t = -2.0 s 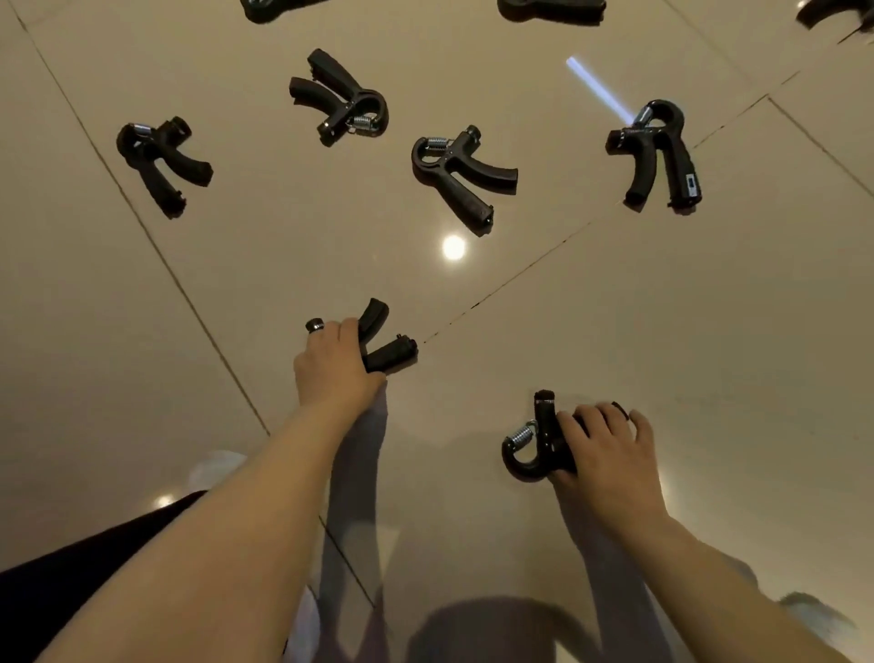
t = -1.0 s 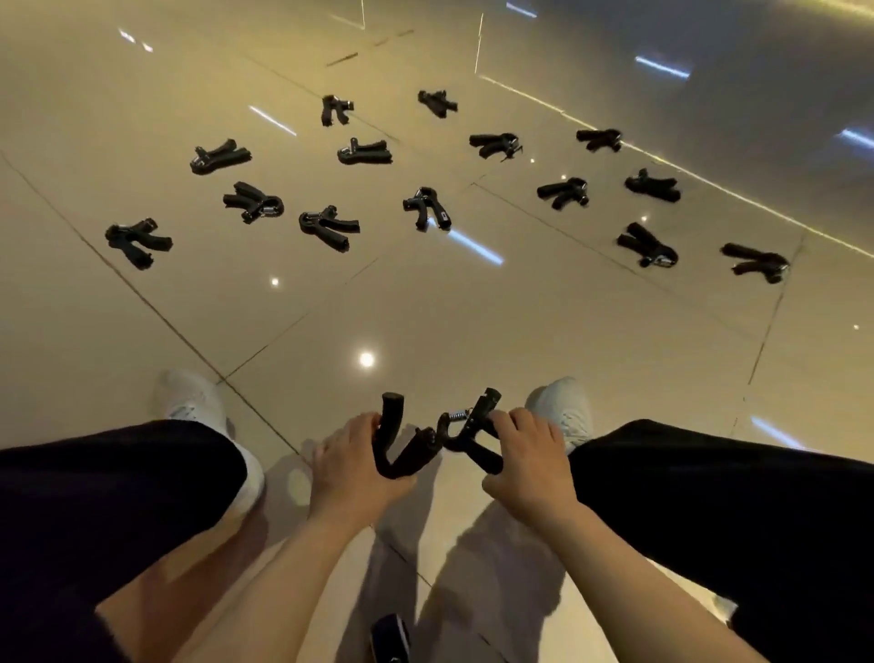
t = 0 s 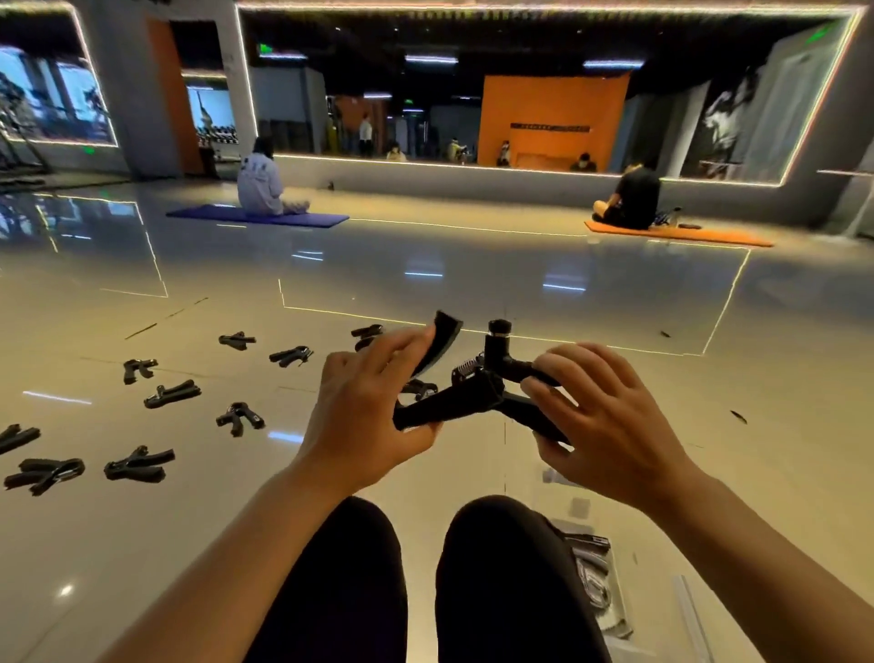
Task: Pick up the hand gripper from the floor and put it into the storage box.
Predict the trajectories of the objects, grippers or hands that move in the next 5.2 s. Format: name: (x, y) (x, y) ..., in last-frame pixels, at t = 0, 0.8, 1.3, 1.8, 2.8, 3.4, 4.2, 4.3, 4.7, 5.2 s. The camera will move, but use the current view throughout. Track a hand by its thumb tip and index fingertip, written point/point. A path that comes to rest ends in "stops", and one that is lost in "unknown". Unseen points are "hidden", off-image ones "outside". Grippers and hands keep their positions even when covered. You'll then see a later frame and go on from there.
black hand gripper: (417, 383) (518, 483) (550, 500) (548, 492) (548, 488) (544, 486) (568, 508) (569, 511) stops
black hand gripper: (505, 380) (612, 539) (592, 578) (598, 564) (578, 590) (574, 568) stops
left hand: (445, 420)/(430, 328) (514, 521)/(528, 480) (558, 536)/(555, 508) (557, 525)/(545, 497) (560, 516)/(542, 491) (559, 521)/(545, 487) (570, 552)/(560, 500) (570, 552)/(560, 500) (569, 554)/(558, 499) (563, 543)/(551, 484)
right hand: (533, 425)/(523, 378) (635, 579)/(625, 532) (596, 593)/(599, 567) (601, 581)/(588, 537) (553, 608)/(550, 565) (567, 523)/(563, 501) (587, 515)/(593, 519) (595, 516)/(596, 508) (598, 570)/(587, 546) (596, 558)/(585, 523)

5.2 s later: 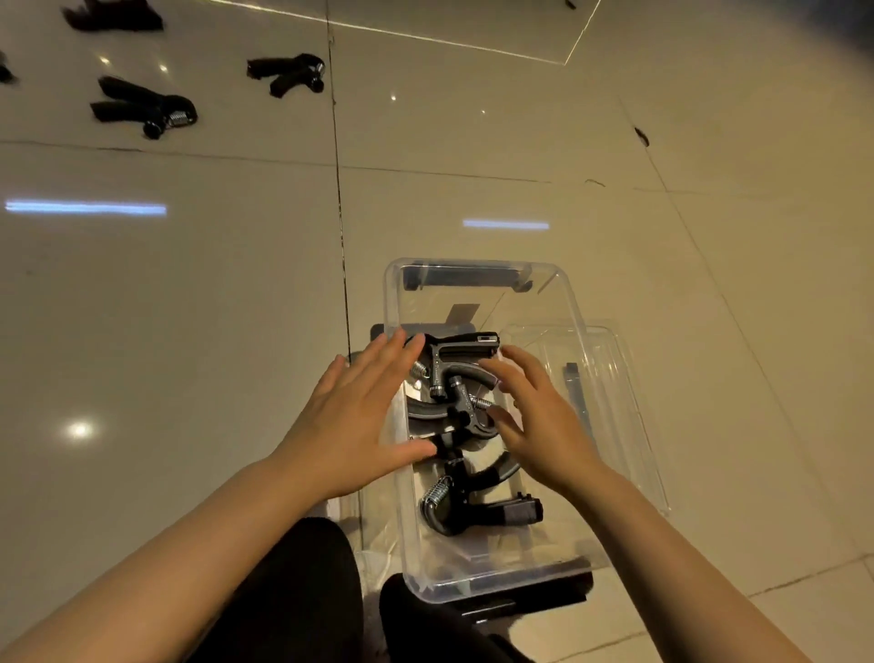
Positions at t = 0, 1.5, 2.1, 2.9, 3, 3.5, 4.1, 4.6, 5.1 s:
black hand gripper: (145, 108) (145, 108) (145, 108) (145, 108) (145, 108) (145, 108) (145, 108) (154, 115) (165, 128)
black hand gripper: (288, 72) (288, 72) (288, 72) (288, 72) (288, 72) (288, 72) (288, 72) (297, 75) (311, 115)
right hand: (491, 413)/(477, 362) outside unknown

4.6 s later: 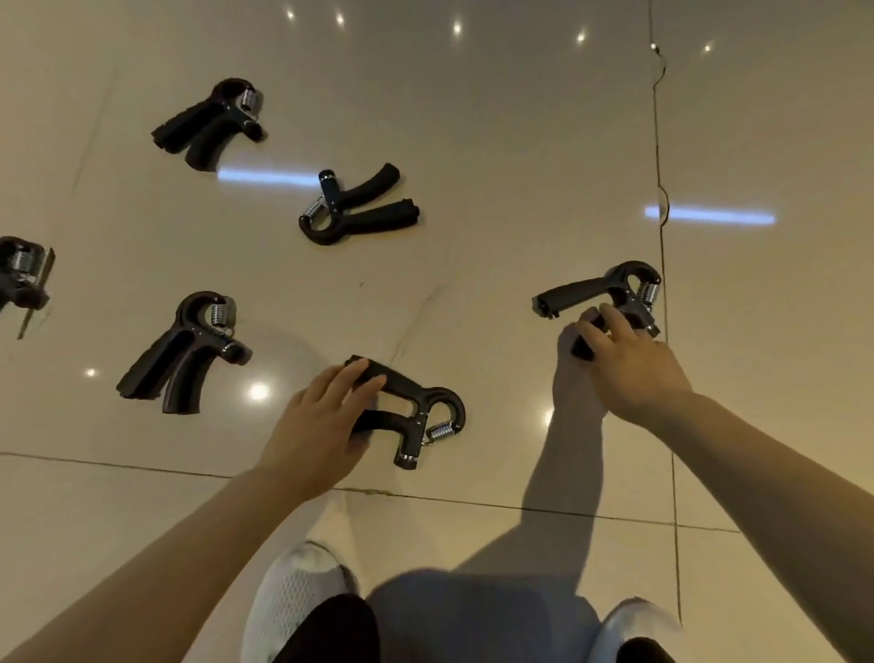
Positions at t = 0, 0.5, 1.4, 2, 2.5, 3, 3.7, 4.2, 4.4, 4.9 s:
black hand gripper: (403, 410) (413, 422) (401, 613) hidden hidden hidden outside outside outside outside
black hand gripper: (608, 301) (630, 396) (604, 542) hidden hidden hidden outside outside outside outside
left hand: (364, 445)/(374, 383) (363, 473)/(375, 390) (393, 656)/(400, 544) unknown
right hand: (592, 364)/(578, 322) (641, 453)/(638, 434) (594, 624)/(635, 502) unknown

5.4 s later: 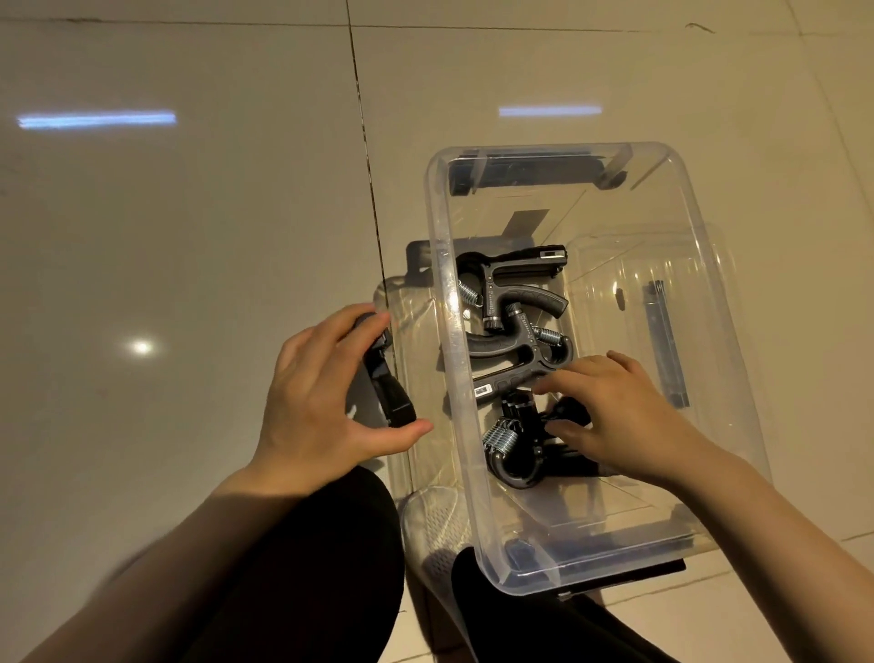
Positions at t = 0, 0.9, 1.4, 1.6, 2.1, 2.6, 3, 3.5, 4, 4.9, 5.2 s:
black hand gripper: (385, 376) (415, 180) (605, 251) (616, 272) (524, 346) (513, 350) (520, 352) (523, 356) (537, 403) stops
left hand: (434, 416)/(385, 307) (315, 81)/(293, 71) (514, 318)/(482, 246) (529, 394)/(496, 246) (517, 394)/(450, 237) (512, 395)/(451, 237) stops
right hand: (542, 421)/(525, 386) (501, 286)/(512, 207) (662, 231)/(708, 182) (635, 263)/(676, 223) (535, 309)/(539, 289) (521, 345)/(529, 290) (475, 412)/(462, 320) (481, 417)/(467, 325) unknown

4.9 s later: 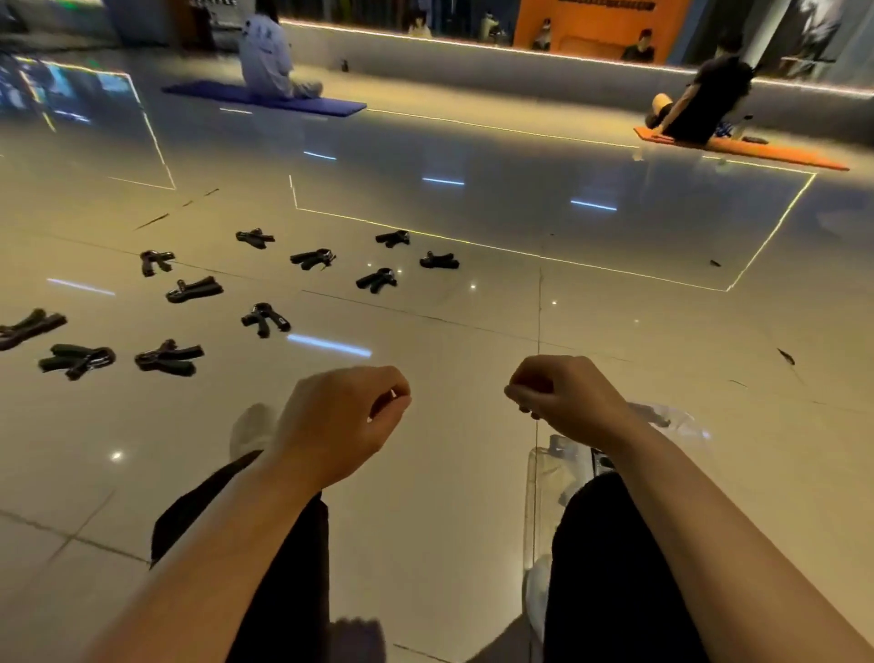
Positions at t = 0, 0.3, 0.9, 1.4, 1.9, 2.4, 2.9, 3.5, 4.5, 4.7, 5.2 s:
black hand gripper: hidden outside outside outside outside outside outside outside (90, 422) (99, 417) (101, 426)
black hand gripper: (168, 358) (168, 358) (168, 358) (168, 358) (168, 358) (168, 358) (168, 358) (165, 358) (154, 386) (163, 398) (178, 395)
left hand: (402, 401)/(402, 405) (219, 419)/(221, 419) (33, 382)/(38, 378) (16, 306)/(15, 305) (31, 272)/(32, 272) outside outside outside (94, 437)/(99, 429) (91, 419)/(99, 413) (64, 418)/(70, 412)
right hand: (507, 387)/(507, 392) (376, 395)/(379, 401) (133, 304)/(133, 307) (118, 258)/(129, 264) (104, 273)/(108, 272) (124, 305)/(127, 303) (161, 365)/(164, 357) (171, 366)/(174, 366) (156, 381)/(160, 377) (157, 378)/(158, 374) (164, 387)/(165, 383)

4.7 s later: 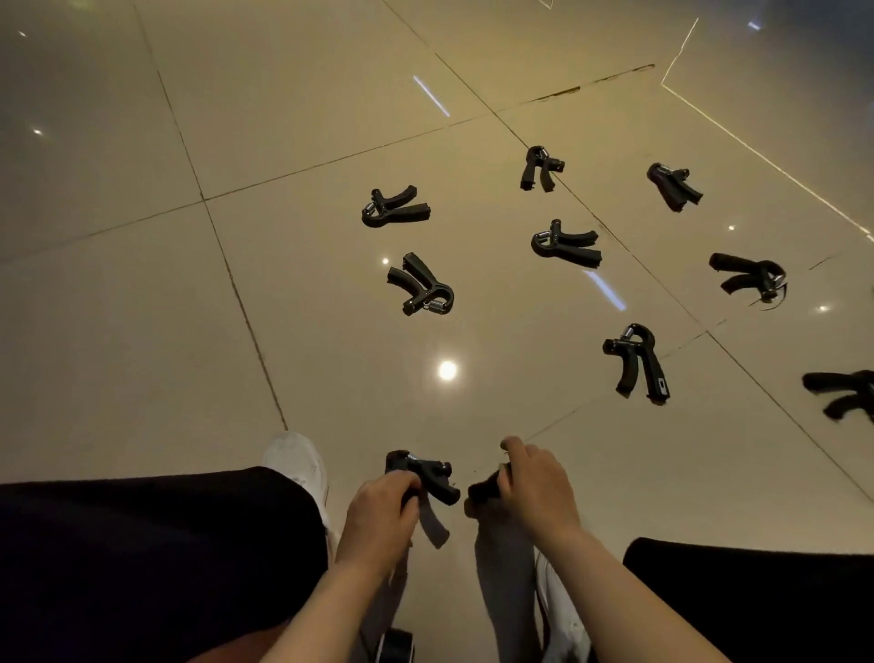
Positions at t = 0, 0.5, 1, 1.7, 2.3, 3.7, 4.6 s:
black hand gripper: (421, 476) (416, 478) (411, 494) (414, 489) (525, 581) hidden hidden
black hand gripper: (492, 481) (507, 481) (515, 493) (519, 494) (654, 566) hidden outside
left hand: (415, 489)/(424, 479) (391, 455)/(398, 438) (424, 483)/(405, 455) (425, 483)/(403, 459) (570, 592)/(527, 539) unknown
right hand: (503, 460)/(502, 438) (501, 467)/(501, 450) (515, 469)/(535, 438) (507, 491)/(548, 439) (632, 622)/(714, 502) unknown

